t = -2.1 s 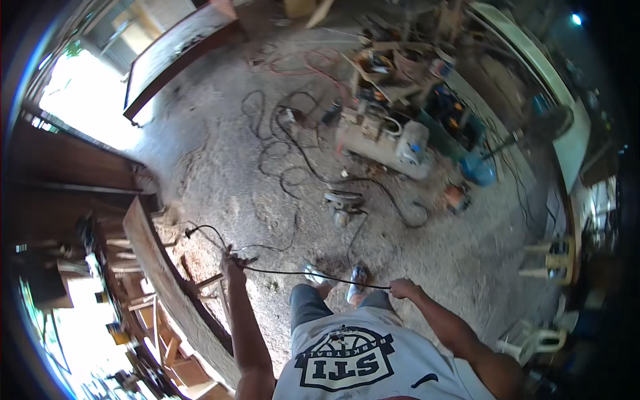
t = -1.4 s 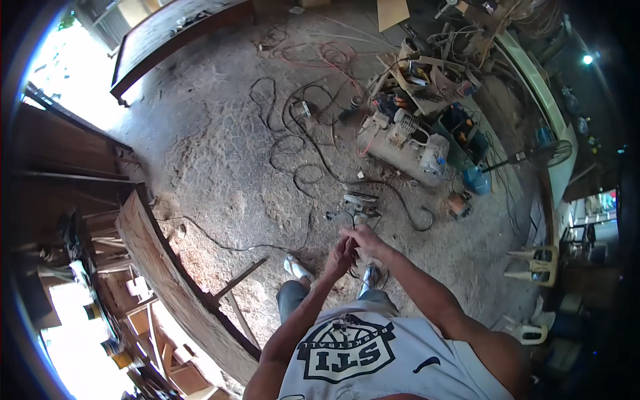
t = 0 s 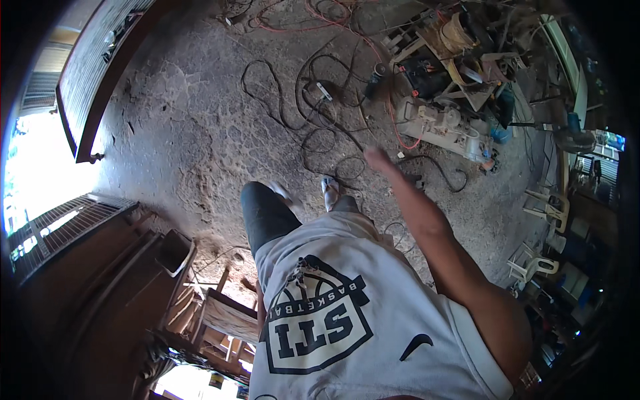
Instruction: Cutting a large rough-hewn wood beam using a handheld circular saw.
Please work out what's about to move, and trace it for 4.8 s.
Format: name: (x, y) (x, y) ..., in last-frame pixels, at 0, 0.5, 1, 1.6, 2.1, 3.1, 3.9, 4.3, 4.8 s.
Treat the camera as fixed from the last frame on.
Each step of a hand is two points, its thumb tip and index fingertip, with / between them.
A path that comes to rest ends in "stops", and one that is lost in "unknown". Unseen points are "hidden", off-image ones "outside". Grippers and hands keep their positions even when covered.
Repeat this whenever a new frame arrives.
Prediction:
left hand: (262, 275)/(265, 277) (186, 205)/(193, 210) (158, 113)/(161, 113) (165, 16)/(169, 15) outside outside outside outside outside
right hand: (360, 156)/(363, 160) (322, 133)/(324, 140) (266, 116)/(268, 122) (219, 34)/(225, 33) (213, 35)/(212, 38) outside outside outside outside

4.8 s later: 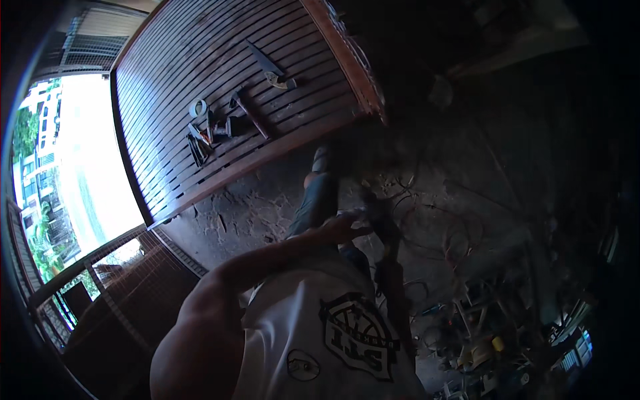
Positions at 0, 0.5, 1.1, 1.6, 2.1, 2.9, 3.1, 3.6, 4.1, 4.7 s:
dark corded drill with yellow trigger: (380, 220) (277, 112) (271, 97) (267, 93) stops
black extension cord with white socket box: (369, 203) (369, 203) (369, 203) (366, 205) (369, 218) (363, 254) (379, 230) (339, 276) (337, 251) (369, 288)
left hand: (368, 229)/(363, 209) (263, 99)/(266, 109) (271, 110)/(268, 103) (233, 163)/(240, 161) (297, 246)/(307, 238) (336, 197)/(338, 178) (396, 252)/(383, 244) (380, 331)/(367, 323) (343, 328)/(349, 310) (368, 362)/(362, 350)
right hand: (379, 261)/(379, 263) (317, 211)/(325, 211) (302, 227)/(306, 221) (322, 244)/(325, 243) (315, 262)/(318, 259) (328, 301)/(333, 300) (299, 330)/(310, 328) (298, 385)/(305, 387) (318, 391)/(321, 391) (355, 363)/(353, 358)

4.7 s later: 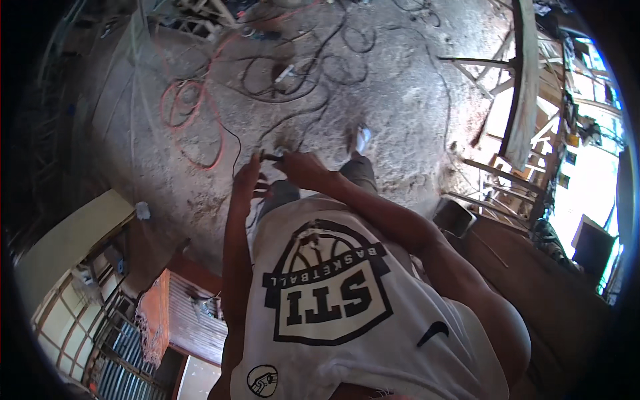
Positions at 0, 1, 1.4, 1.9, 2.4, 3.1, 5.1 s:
black extension cord with white socket box: (262, 157) (318, 164) (398, 221) (403, 240) (380, 143) (375, 118) (366, 162)
left hand: (256, 157)/(263, 167) (327, 165)/(336, 173) (402, 212)/(401, 224) (388, 228)/(391, 237) (394, 143)/(393, 154) (429, 154)/(422, 147) (277, 185)/(288, 187)
right hand: (274, 172)/(284, 166) (354, 161)/(353, 151) (313, 158)/(313, 181) (430, 181)/(426, 192) (456, 97)/(442, 100) (408, 138)/(404, 132) (576, 123)/(574, 119)

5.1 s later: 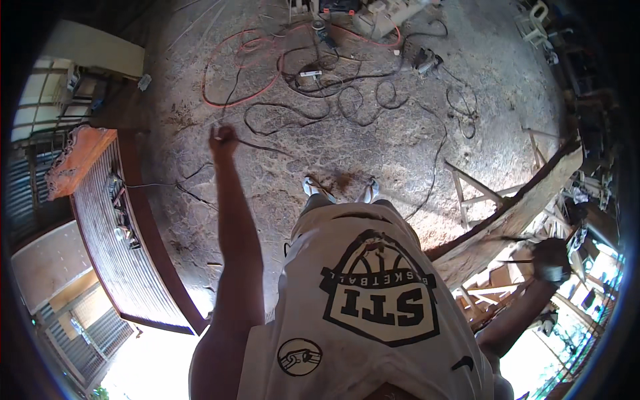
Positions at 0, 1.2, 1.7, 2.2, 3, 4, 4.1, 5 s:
black extension cord with white socket box: (275, 151) (429, 188) (373, 134) (342, 118) (284, 118) (279, 141) (284, 136) (344, 86)
left hand: (211, 124)/(215, 131) (282, 165)/(276, 143) (383, 187)/(384, 180) (214, 59)/(234, 53) (256, 74)/(275, 68) (234, 140)/(244, 128) (235, 145)/(244, 132) (368, 108)/(364, 111)
right hand: (529, 257)/(529, 252) (431, 180)/(425, 186) (375, 141)/(364, 142) (445, 180)/(441, 188) (316, 118)/(313, 121) (417, 171)/(416, 172) (417, 177)/(415, 176) (362, 63)/(358, 72)

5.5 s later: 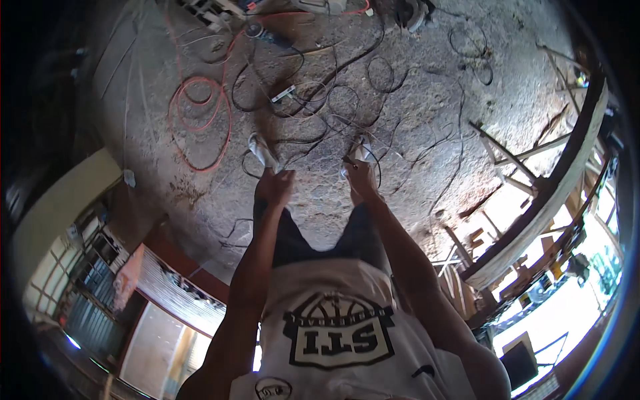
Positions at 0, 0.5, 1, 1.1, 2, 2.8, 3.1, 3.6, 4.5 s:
black extension cord with white socket box: (325, 155) (313, 117) (309, 117) (305, 117) (308, 112) (306, 111) (303, 112) (480, 126) (480, 126)
white power strip: (284, 94) (287, 91) (280, 92) (277, 94) (281, 94) (280, 93) (280, 93) (280, 93) (300, 95)
left hand: (295, 176)/(290, 172) (278, 95)/(276, 89) (275, 94)/(273, 95) (273, 95)/(271, 95) (279, 96)/(279, 98) (275, 94)/(274, 98) (275, 95)/(275, 98) (271, 97)/(267, 94) (254, 170)/(248, 172)
right hand: (346, 163)/(349, 161) (290, 114)/(291, 112) (279, 105)/(279, 109) (278, 105)/(278, 108) (283, 109)/(281, 107) (281, 110)/(279, 109) (275, 107)/(274, 110) (282, 119)/(287, 116) (386, 233)/(381, 237)

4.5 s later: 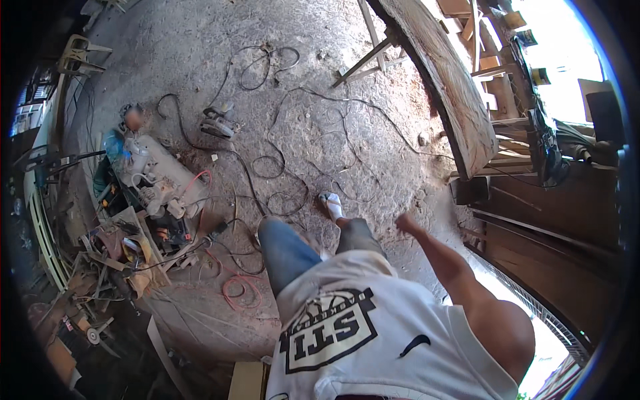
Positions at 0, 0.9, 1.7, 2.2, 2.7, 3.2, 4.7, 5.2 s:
black circular saw power cord with plug: (258, 65) (258, 65) (258, 65) (258, 65) (258, 65) (258, 65) (267, 78) (266, 73)
black extension cord with white socket box: (330, 175) (330, 175) (330, 175) (330, 175) (330, 175) (330, 175) (315, 94) (310, 84)
left hand: (283, 305)/(285, 306) (194, 133)/(198, 141) outside outside outside (334, 55)/(338, 56) (323, 103)/(317, 105) (313, 87)/(307, 87)
right hand: (395, 224)/(396, 229) (340, 153)/(338, 159) (335, 54)/(331, 59) (256, 54)/(249, 54) (232, 32)/(229, 31) (240, 34)/(240, 33) (275, 76)/(273, 73) (273, 68)/(270, 71)

